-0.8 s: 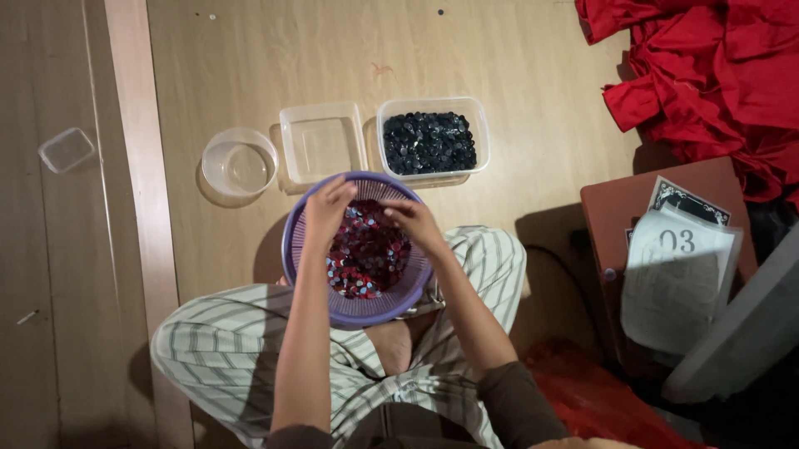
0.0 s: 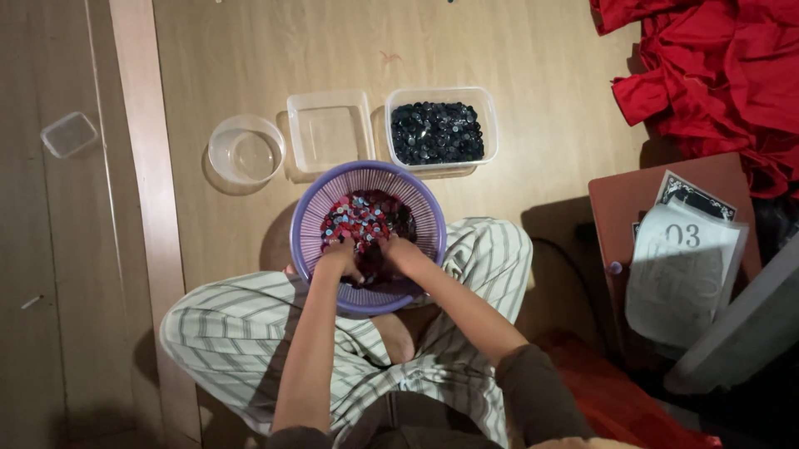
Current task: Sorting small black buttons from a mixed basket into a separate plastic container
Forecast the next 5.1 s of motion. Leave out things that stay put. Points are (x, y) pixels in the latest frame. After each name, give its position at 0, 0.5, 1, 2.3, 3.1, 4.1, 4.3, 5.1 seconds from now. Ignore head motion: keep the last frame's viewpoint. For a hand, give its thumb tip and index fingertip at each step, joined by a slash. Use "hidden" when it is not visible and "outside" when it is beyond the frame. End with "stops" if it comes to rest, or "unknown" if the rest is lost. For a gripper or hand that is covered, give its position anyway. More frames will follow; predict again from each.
left hand: (363, 283)/(350, 245) (361, 249)/(339, 236) (358, 244)/(357, 234) (359, 194)/(355, 191) (348, 199)/(347, 191) (378, 226)/(378, 216) (389, 226)/(394, 223) (394, 233)/(394, 235)
right hand: (369, 232)/(383, 244) (390, 232)/(388, 233) (388, 215)/(385, 212) (366, 219)/(362, 209) (421, 163)/(421, 145) (415, 217)/(411, 221) (414, 218)/(411, 223) (425, 153)/(425, 141)

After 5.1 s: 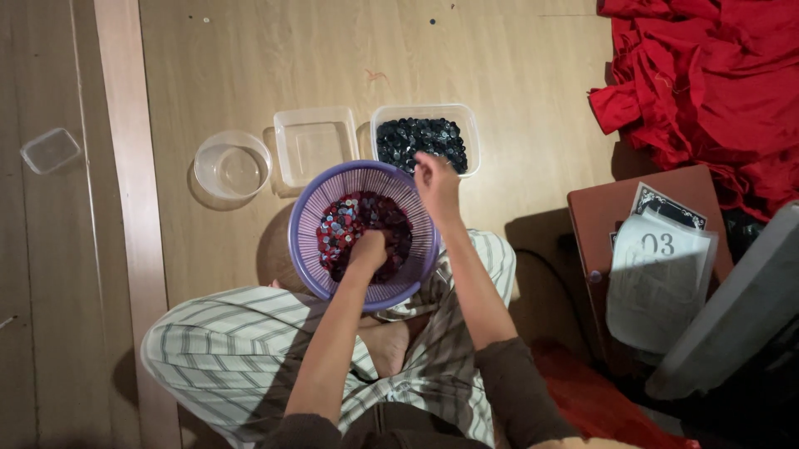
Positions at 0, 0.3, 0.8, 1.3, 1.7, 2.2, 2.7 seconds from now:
left hand: (384, 247)/(384, 249) (382, 238)/(380, 226) (372, 235)/(363, 227) (371, 238)/(360, 230) (365, 226)/(359, 219) (393, 197)/(376, 174) (377, 248)/(382, 251)
right hand: (413, 169)/(413, 157) (390, 199)/(389, 189) (373, 232)/(369, 220) (377, 234)/(374, 214) (380, 225)/(376, 216) (387, 223)/(385, 221) (396, 240)/(395, 246)

